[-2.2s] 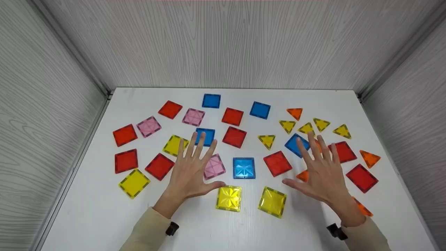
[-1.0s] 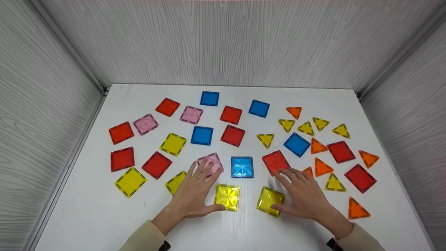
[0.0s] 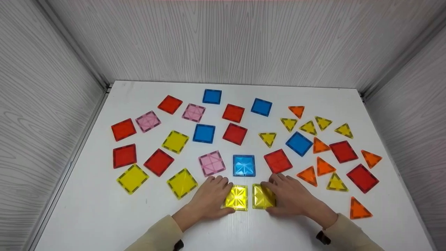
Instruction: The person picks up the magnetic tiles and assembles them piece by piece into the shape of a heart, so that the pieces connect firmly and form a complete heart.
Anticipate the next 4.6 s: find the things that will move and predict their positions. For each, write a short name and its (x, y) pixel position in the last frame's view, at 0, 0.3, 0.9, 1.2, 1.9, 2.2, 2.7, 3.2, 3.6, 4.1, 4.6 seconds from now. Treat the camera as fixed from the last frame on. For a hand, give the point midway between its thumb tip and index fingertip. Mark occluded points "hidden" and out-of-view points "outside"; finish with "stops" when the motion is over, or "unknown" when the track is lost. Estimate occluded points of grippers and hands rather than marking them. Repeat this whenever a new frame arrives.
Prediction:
yellow square tile: (236, 197) (238, 197) (243, 197) (243, 196) (247, 196) (247, 196) (247, 195) (243, 196) (239, 195) stops
red square tile: (278, 162) (278, 162) (278, 162) (277, 164) (269, 172) (269, 172) (269, 172) (264, 172) stops
left hand: (232, 194) (234, 194) (238, 194) (239, 193) (242, 193) (241, 183) (240, 166) (239, 172) (234, 176) stops
right hand: (260, 195) (258, 194) (271, 160) (269, 160) (260, 168) (263, 170) (267, 180) (260, 178) (255, 174) (242, 139) (235, 133)

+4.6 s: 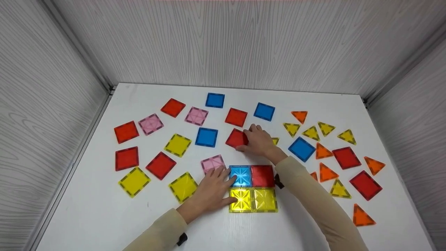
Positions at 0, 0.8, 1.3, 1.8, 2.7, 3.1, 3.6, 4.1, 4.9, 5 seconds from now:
red square tile: (238, 139) (262, 151) (263, 162) stops
pink square tile: (214, 167) (214, 167) (214, 167) (215, 167) (214, 166) (217, 168) (230, 161) (242, 161) stops
left hand: (235, 184) (235, 185) (235, 184) (214, 164) (211, 163) (215, 159) (228, 154) (240, 155) (203, 173) (199, 177)
right hand: (238, 137) (260, 145) (262, 157) stops

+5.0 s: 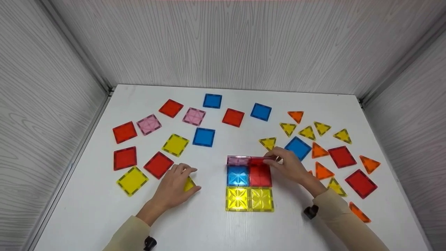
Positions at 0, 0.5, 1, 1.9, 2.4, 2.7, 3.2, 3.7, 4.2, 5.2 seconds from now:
yellow square tile: (238, 199) (238, 199) (238, 199) (238, 199) (235, 198) (230, 194) (224, 186) stops
yellow square tile: (261, 199) (261, 199) (261, 199) (261, 199) (259, 201) (252, 202) (242, 202) stops
red square tile: (260, 176) (260, 176) (260, 176) (260, 176) (260, 178) (259, 181) (256, 184) stops
red square tile: (260, 161) (260, 162) (260, 162) (261, 162) (261, 163) (262, 165) (263, 170) stops
yellow square tile: (185, 185) (184, 185) (198, 176) (226, 171) (226, 169) (228, 164) (230, 157) stops
blue square tile: (203, 137) (203, 137) (203, 137) (203, 137) (203, 137) (203, 137) (203, 137) (205, 136) (205, 137) (207, 148)
left hand: (196, 176) (190, 181) (201, 168) (225, 160) (226, 157) (228, 152) (232, 147) (211, 134) (208, 134) (208, 147)
right hand: (261, 156) (261, 157) (261, 157) (261, 157) (261, 159) (263, 162) (262, 169) stops

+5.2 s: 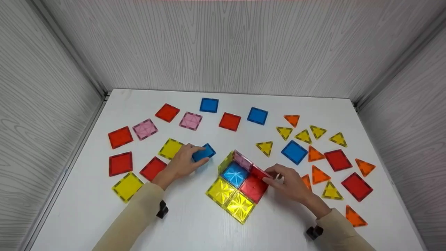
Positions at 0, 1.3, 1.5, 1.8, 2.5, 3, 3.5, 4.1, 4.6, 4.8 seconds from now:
yellow square tile: (221, 192) (221, 192) (221, 192) (221, 189) (222, 175) (224, 170) stops
yellow square tile: (240, 207) (240, 207) (240, 206) (238, 207) (226, 198) (224, 192) stops
blue square tile: (235, 175) (235, 175) (235, 175) (237, 174) (242, 171) stops
red square tile: (260, 174) (260, 173) (260, 173) (261, 177) (261, 187) (259, 191) stops
pink square tile: (242, 161) (242, 161) (243, 160) (246, 162) (255, 165) stops
yellow square tile: (226, 163) (226, 163) (227, 162) (229, 161) (241, 155) (246, 155) stops
blue square tile: (203, 153) (214, 176) (214, 176) (215, 173) (221, 159) (225, 154) stops
left hand: (205, 151) (210, 176) (209, 177) (210, 172) (216, 153) (221, 147) (202, 143) (176, 142) stops
right hand: (260, 174) (259, 172) (258, 172) (260, 175) (258, 183) (257, 184) stops

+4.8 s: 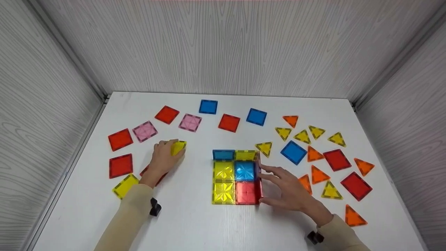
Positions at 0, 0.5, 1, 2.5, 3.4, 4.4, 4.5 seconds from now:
yellow square tile: (177, 148) (189, 157) (205, 165) (212, 166) stops
red square tile: (155, 174) (155, 174) (155, 174) (157, 171) (168, 173) (205, 185) (207, 186)
left hand: (178, 142) (189, 148) (205, 154) (160, 167) (169, 170) (204, 181) (205, 181)

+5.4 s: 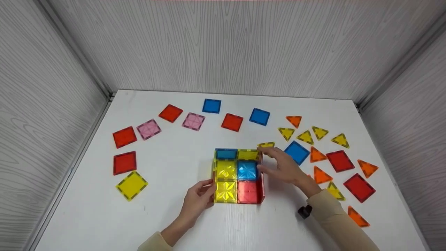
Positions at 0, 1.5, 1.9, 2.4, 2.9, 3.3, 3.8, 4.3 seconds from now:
yellow square tile: (226, 169) (244, 164) stops
yellow square tile: (226, 192) (224, 168) stops
red square tile: (248, 192) (228, 185) stops
blue square tile: (247, 170) (249, 182) stops
red square tile: (261, 190) (231, 197) stops
pink square tile: (260, 165) (254, 193) stops
yellow square tile: (247, 154) (263, 175) stops
blue square tile: (226, 153) (257, 156) stops
yellow square tile: (214, 165) (244, 150) stops
red square tile: (213, 188) (223, 153) stops
yellow square tile: (132, 185) (132, 185) (132, 185) (132, 185) (134, 185) (137, 183) (169, 170) (195, 165)
left hand: (213, 180) (217, 146) (209, 148) (166, 166) (139, 177) (142, 177) (171, 162) (195, 153)
right hand: (254, 155) (262, 186) stops

